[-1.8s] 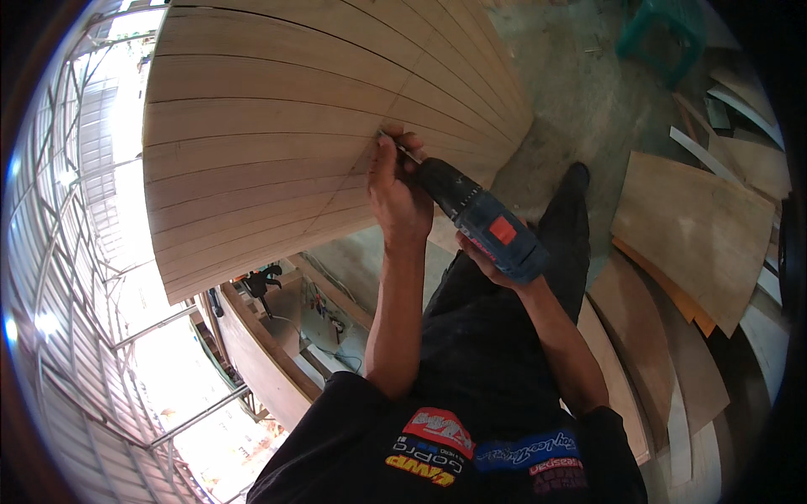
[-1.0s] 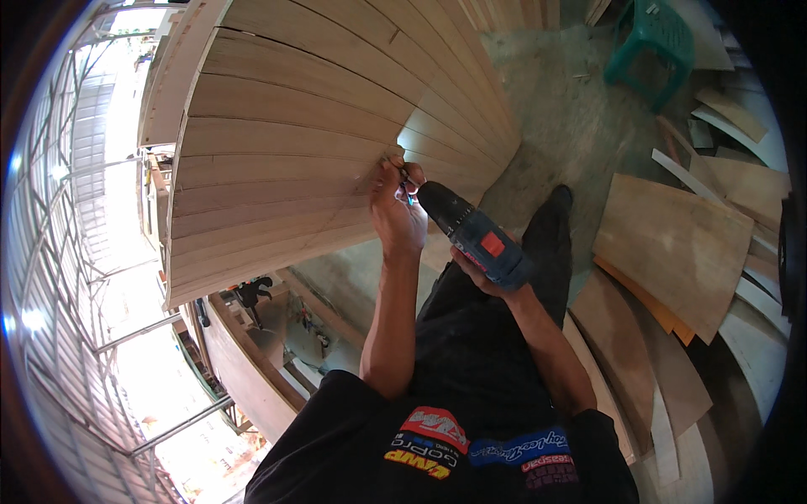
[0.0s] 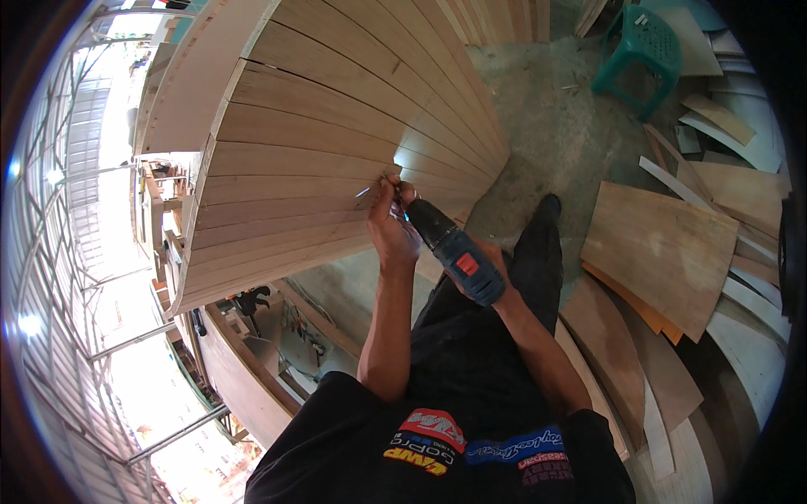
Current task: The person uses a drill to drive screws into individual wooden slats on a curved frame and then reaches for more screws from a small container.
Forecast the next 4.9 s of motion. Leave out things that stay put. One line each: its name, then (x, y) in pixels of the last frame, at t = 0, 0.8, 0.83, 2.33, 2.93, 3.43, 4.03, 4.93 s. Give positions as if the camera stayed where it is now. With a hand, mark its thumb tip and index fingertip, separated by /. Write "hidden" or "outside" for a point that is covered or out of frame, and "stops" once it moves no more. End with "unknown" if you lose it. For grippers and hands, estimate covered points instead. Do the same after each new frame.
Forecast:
blue and black cordless drill: (458, 255) (453, 246) (453, 246) (555, 224) (567, 225) (548, 221) (507, 210) (499, 214)
handful of small dark screws: (395, 197) hidden hidden (441, 213) (457, 196) (458, 185) (431, 168) (422, 169)
left hand: (383, 181)/(397, 178) (194, 159)/(205, 158) (193, 160)/(204, 158) (431, 202)/(439, 190) (447, 169)/(459, 171) (449, 156)/(465, 170) (421, 148)/(434, 150) (412, 144)/(424, 147)
right hand: (447, 263)/(451, 253) (446, 253)/(449, 240) (446, 252)/(448, 240) (542, 256)/(547, 245) (554, 256)/(558, 243) (544, 248)/(547, 237) (495, 233)/(496, 225) (490, 236)/(495, 227)

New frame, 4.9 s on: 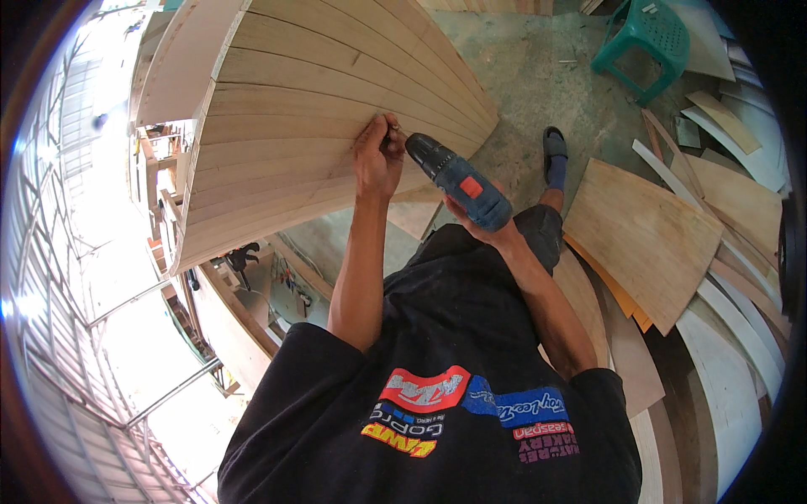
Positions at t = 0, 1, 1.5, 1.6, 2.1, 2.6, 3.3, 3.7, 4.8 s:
blue and black cordless drill: (459, 183) (462, 182) (456, 177) (454, 177) (451, 174) (449, 169) (489, 158) (507, 151) (497, 146)
handful of small dark screws: (387, 139) (392, 135) (388, 140) (380, 152) hidden hidden (370, 193) (423, 147) (423, 109)
left hand: (378, 116)/(389, 119) (381, 115)/(389, 119) (376, 119)/(392, 119) (375, 132)/(394, 134) (207, 101)/(228, 113) (218, 98)/(233, 119) (358, 172)/(368, 170) (419, 130)/(429, 125) (409, 90)/(415, 95)
right hand: (448, 202)/(454, 195) (450, 202)/(451, 191) (449, 194)/(454, 183) (448, 197)/(451, 182) (449, 190)/(442, 173) (448, 179)/(445, 164) (496, 182)/(491, 153) (496, 179)/(499, 166) (478, 179)/(479, 162)

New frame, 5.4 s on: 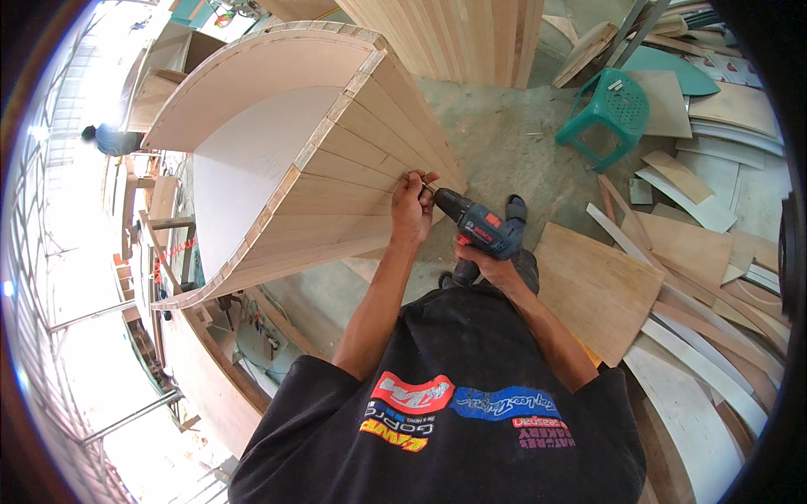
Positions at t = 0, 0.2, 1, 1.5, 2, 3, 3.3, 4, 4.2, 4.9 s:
blue and black cordless drill: (480, 227) (475, 228) (474, 230) (476, 235) (476, 232) (472, 236) (471, 233) (463, 224) (476, 221) (530, 242)
handful of small dark screws: (424, 190) (420, 190) (419, 192) (420, 195) (423, 195) hidden hidden hidden hidden (438, 223)
left hand: (414, 173)/(420, 175) (414, 174)/(420, 174) (412, 175)/(421, 176) (414, 175)/(423, 177) (416, 176)/(425, 177) (268, 141)/(276, 163) (285, 142)/(290, 175) (272, 138)/(283, 169) (192, 179)/(220, 189) (433, 210)/(440, 206)
right hand: (461, 251)/(461, 237) (458, 252)/(458, 236) (455, 250)/(456, 237) (458, 254)/(461, 244) (458, 252)/(462, 241) (453, 254)/(456, 247) (454, 251)/(455, 241) (470, 230)/(465, 210) (477, 238)/(477, 218) (510, 266)/(514, 251)

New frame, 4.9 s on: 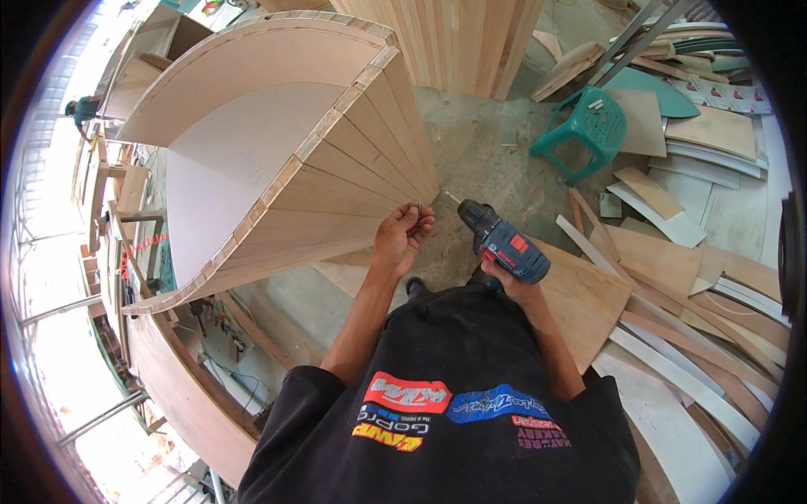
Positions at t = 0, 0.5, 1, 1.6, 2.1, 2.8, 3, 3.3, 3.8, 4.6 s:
blue and black cordless drill: (504, 243) (482, 245) (482, 222) (466, 214) (465, 213) (468, 210) (468, 210) (467, 211) (466, 207) (458, 203)
handful of small dark screws: (417, 223) (419, 205) (419, 181) (407, 174) (407, 174) (407, 174) (407, 174) (407, 174) (406, 174) hidden
left hand: (414, 210)/(420, 206) (415, 185)/(422, 184) (410, 166)/(416, 165) (398, 160)/(404, 155) (398, 160)/(402, 156) (400, 160)/(407, 157) (400, 160)/(407, 156) (400, 158)/(408, 156) (398, 160)/(409, 161) (302, 91)/(306, 110)
right hand: (485, 265)/(489, 251) (470, 267)/(473, 255) (463, 244)/(465, 233) (446, 234)/(448, 223) (448, 232)/(449, 223) (449, 231)/(451, 225) (448, 231)/(451, 224) (448, 231)/(449, 223) (445, 227)/(448, 220) (440, 223)/(443, 215)

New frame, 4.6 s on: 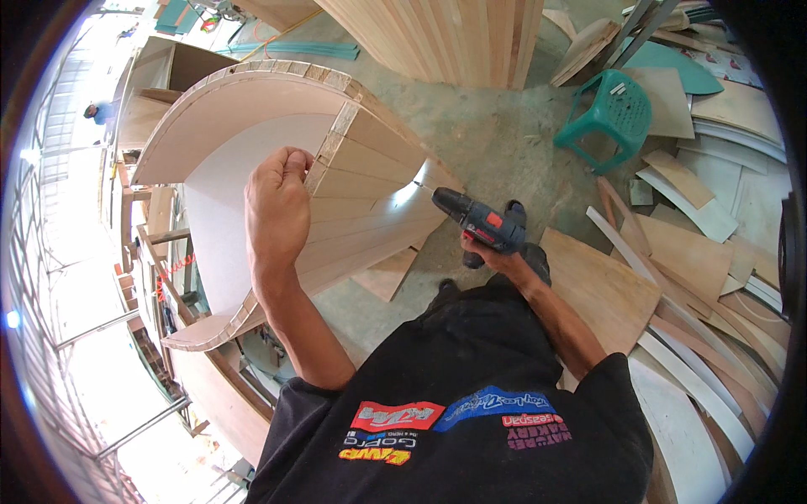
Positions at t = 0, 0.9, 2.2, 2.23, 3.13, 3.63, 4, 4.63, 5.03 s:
blue and black cordless drill: (482, 222) (502, 218) (495, 228) (493, 229) (486, 228) (486, 227) (485, 229) (481, 227) (478, 227)
left hand: (297, 151)/(307, 165) (317, 233)/(326, 227) (427, 176)/(433, 189) (425, 177)/(432, 189) (417, 174)/(425, 181) (416, 175)/(421, 180) (414, 174)/(421, 180) (414, 181)/(423, 196) (255, 98)/(270, 140)
right hand: (464, 244)/(467, 235) (494, 238)/(497, 224) (492, 252)/(486, 237) (491, 251)/(486, 237) (482, 246)/(482, 234) (483, 242)/(482, 231) (483, 243)/(479, 230) (482, 237)/(477, 226) (479, 235)/(476, 225)

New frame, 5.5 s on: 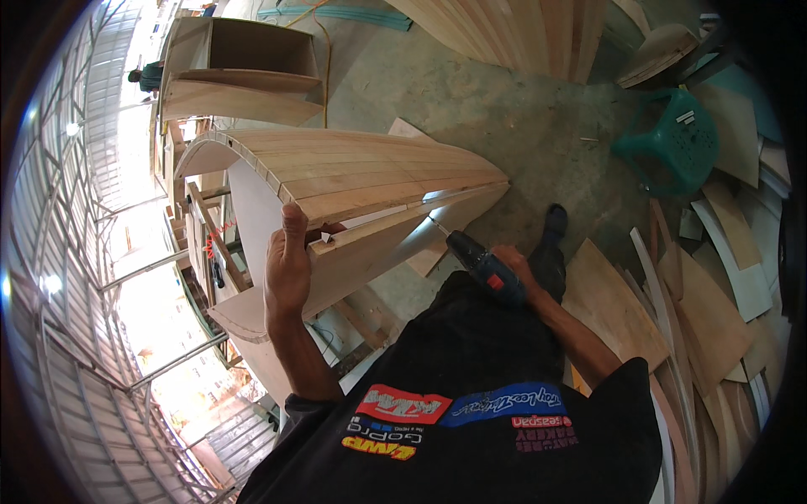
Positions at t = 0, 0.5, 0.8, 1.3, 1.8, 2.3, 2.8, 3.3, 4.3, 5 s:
blue and black cordless drill: (487, 267) (485, 266) (484, 262) (536, 254) (576, 209) (562, 142) (541, 109) (504, 130) (505, 155) (507, 161)
handful of small dark screws: hidden hidden hidden hidden (491, 237) (479, 163) (479, 158) (465, 194) (458, 206) (455, 207)
left hand: (286, 199)/(329, 217) (288, 201)/(336, 223) (292, 196)/(339, 223) (268, 285)/(292, 278) (486, 227)/(488, 220) (465, 156)/(473, 153) (457, 155)/(463, 153) (446, 197)/(447, 197) (436, 207)/(438, 206) (433, 208)/(438, 206)
right hand: (490, 269)/(488, 261) (490, 264)/(487, 255) (495, 255)/(489, 243) (552, 257)/(545, 239) (569, 238)/(576, 229) (568, 173)/(563, 163) (554, 132)/(546, 128) (521, 150)/(519, 149) (522, 175)/(514, 175) (525, 183)/(518, 182)

